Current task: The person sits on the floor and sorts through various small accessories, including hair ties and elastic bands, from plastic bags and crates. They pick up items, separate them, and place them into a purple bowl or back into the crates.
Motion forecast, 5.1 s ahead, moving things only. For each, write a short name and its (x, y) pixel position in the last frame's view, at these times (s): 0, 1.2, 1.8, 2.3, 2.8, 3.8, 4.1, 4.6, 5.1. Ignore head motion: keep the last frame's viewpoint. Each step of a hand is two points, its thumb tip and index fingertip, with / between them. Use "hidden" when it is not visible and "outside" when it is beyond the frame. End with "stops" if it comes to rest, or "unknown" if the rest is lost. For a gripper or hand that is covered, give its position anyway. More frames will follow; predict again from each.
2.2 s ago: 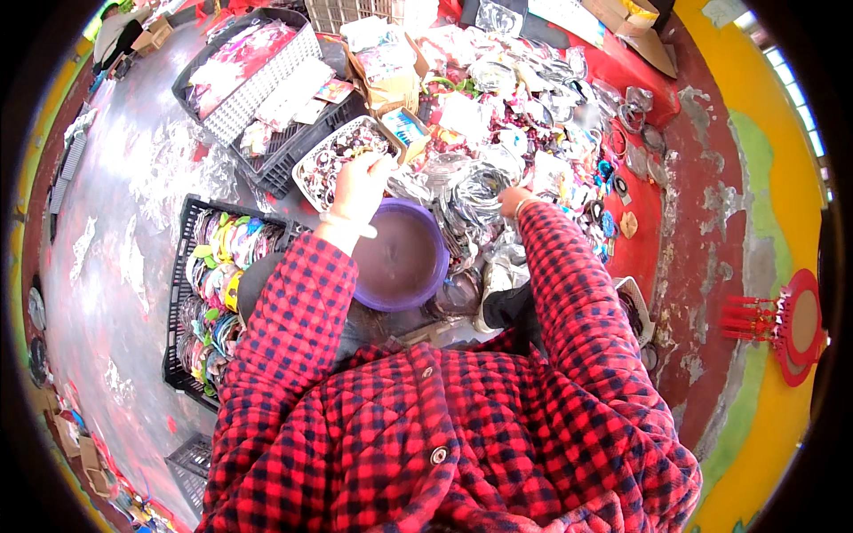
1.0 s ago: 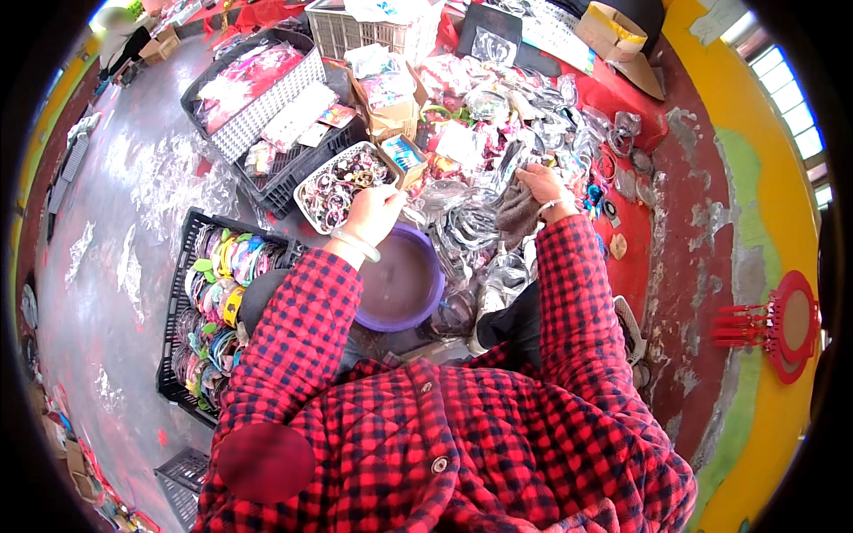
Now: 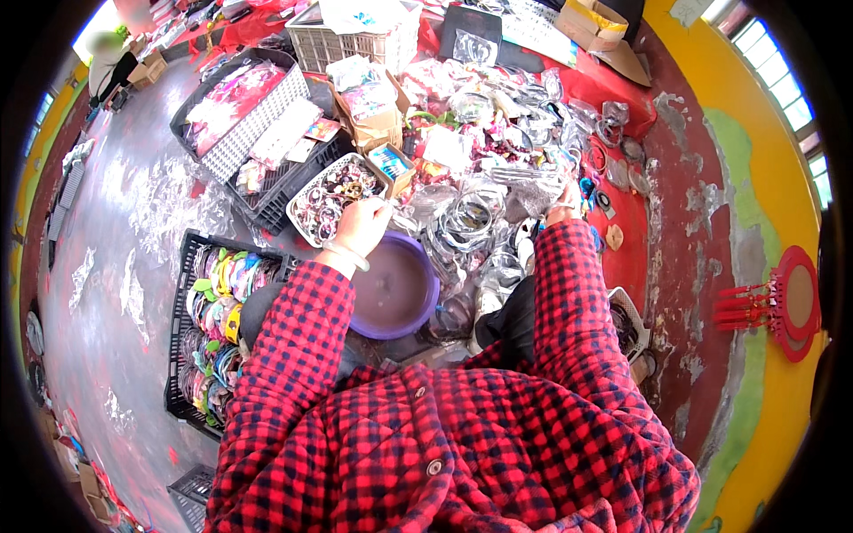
bundle of thin headbands: (405, 216) (396, 162) (398, 199) (395, 205) (389, 212) (404, 216) (399, 231) (398, 235) (351, 163)
gray wiping cloth: (536, 193) (449, 205) (474, 179) (397, 225) (399, 256) (435, 264) (421, 263) (425, 252) (471, 195)
left hand: (390, 208)/(386, 212) (391, 196)/(400, 199) (398, 228)/(398, 226) (407, 239)/(417, 229) (398, 247)/(408, 242) (413, 266)/(420, 251) (414, 262)/(423, 251) (406, 259)/(402, 257) (324, 181)/(337, 183)
right hand: (554, 168)/(549, 165) (478, 189)/(477, 191) (487, 158)/(477, 138) (427, 214)/(405, 186) (386, 235)/(397, 224) (403, 244)/(427, 236) (406, 238)/(429, 235) (417, 231)/(439, 230) (483, 153)/(475, 163)

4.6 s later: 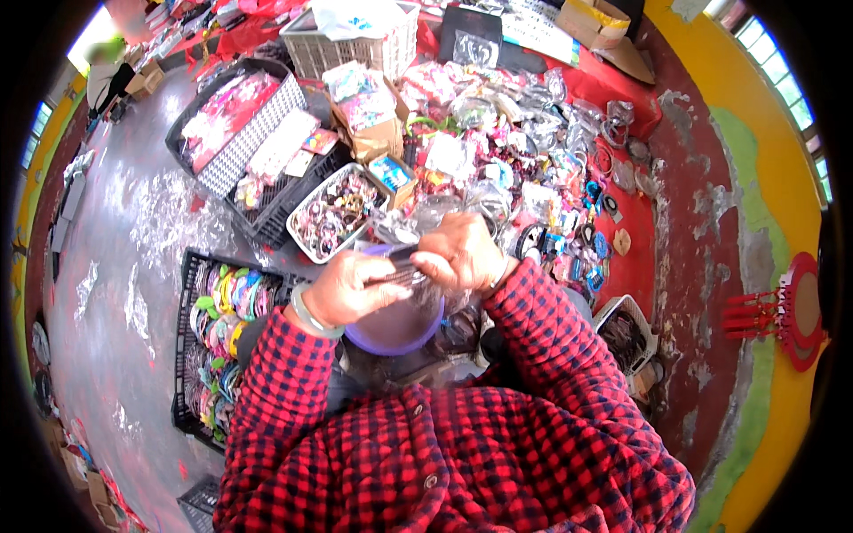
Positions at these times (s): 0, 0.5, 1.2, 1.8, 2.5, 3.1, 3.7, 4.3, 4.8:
bundle of thin headbands: (397, 266) (345, 191) (391, 205) (397, 179) (372, 206) (355, 217) (379, 202) (344, 227) (377, 206)
gray wiping cloth: (426, 282) (475, 217) (404, 180) (402, 232) (389, 258) (381, 270) (383, 270) (386, 275) (387, 278)
left hand: (406, 293)/(403, 290) (318, 211)/(331, 212) (399, 233)/(406, 220) (405, 246)/(415, 234) (351, 204)/(373, 198) (325, 203)/(342, 204) (360, 212)/(384, 216) (320, 197)/(336, 203) (353, 207)/(381, 202)
right hand: (418, 261)/(441, 258) (487, 172)/(478, 182) (411, 224)/(403, 203) (410, 209)/(398, 205) (387, 244)/(395, 248) (381, 265)/(388, 262) (385, 260)/(388, 248) (384, 281)/(392, 269) (381, 261)/(379, 240)

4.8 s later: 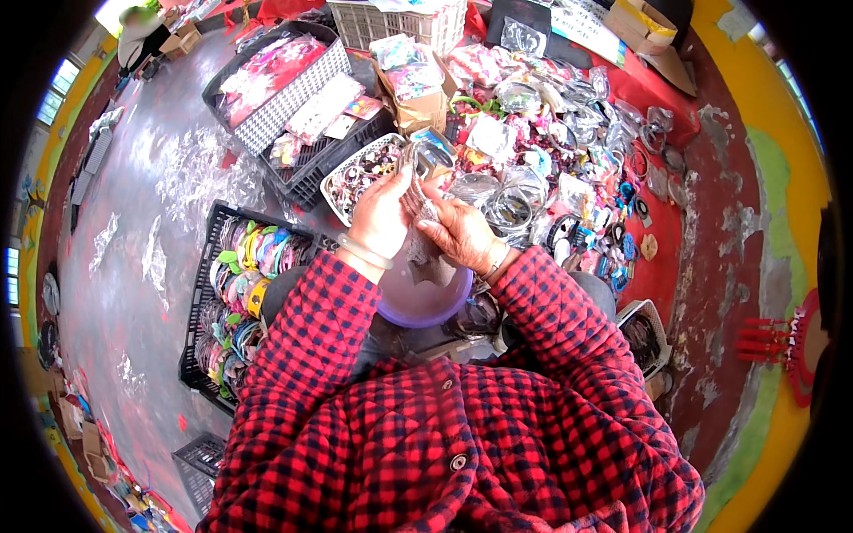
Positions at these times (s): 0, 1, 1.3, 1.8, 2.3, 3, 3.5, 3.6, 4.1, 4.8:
bundle of thin headbands: (424, 171) (400, 172) (368, 158) (407, 154) (434, 189) (391, 176) (232, 319) (239, 328) (249, 291) (260, 293)
gray wiping cloth: (425, 244) (442, 249) (479, 215) (474, 163) (434, 218) (530, 217) (522, 247) (519, 250) (518, 247) (510, 249)
left hand: (400, 168)/(428, 167) (348, 147)/(363, 158) (312, 142)/(336, 150) (417, 184)/(426, 172) (457, 215)/(464, 185) (391, 200)/(390, 174) (235, 334)/(223, 319) (243, 342)/(231, 330) (251, 307)/(241, 291) (257, 307)/(252, 288)
right hand: (422, 226)/(421, 205) (425, 235)/(441, 225) (469, 191)/(468, 193) (496, 166)/(473, 159) (442, 198)/(434, 177) (511, 216)/(519, 173) (505, 230)/(502, 226) (501, 231)/(501, 219) (517, 213)/(505, 221) (511, 219)/(497, 227)

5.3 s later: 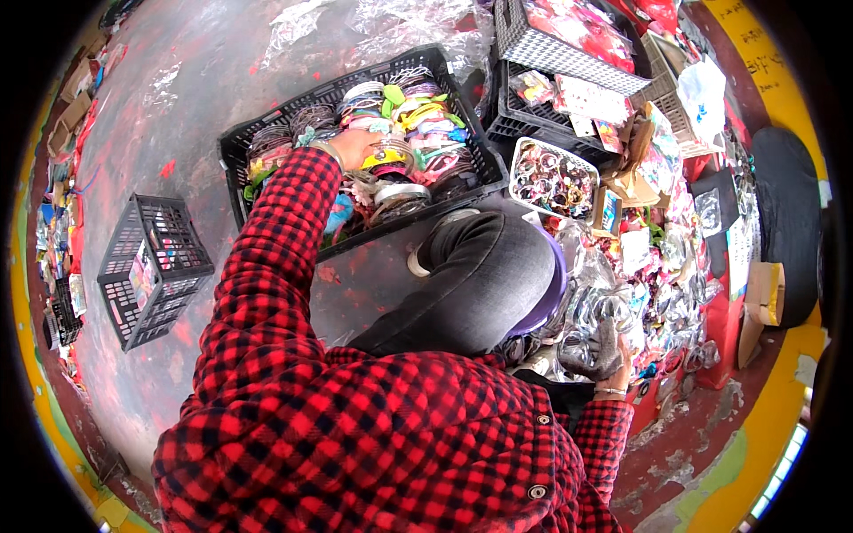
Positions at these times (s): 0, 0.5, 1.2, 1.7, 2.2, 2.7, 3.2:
bundle of thin headbands: (380, 144) (399, 183) (379, 131) (351, 155) stops
left hand: (372, 151)/(382, 137) (386, 187)/(396, 169) (374, 149)/(375, 126) (394, 193)/(399, 174) (398, 213)/(405, 182) (395, 212)/(396, 182) (400, 206)/(407, 178)
right hand: (623, 337)/(609, 324) (619, 337)/(607, 328) (623, 334)/(603, 326) (614, 332)/(600, 330) (614, 336)/(602, 328) (603, 335)/(594, 333) (596, 331)/(586, 335)

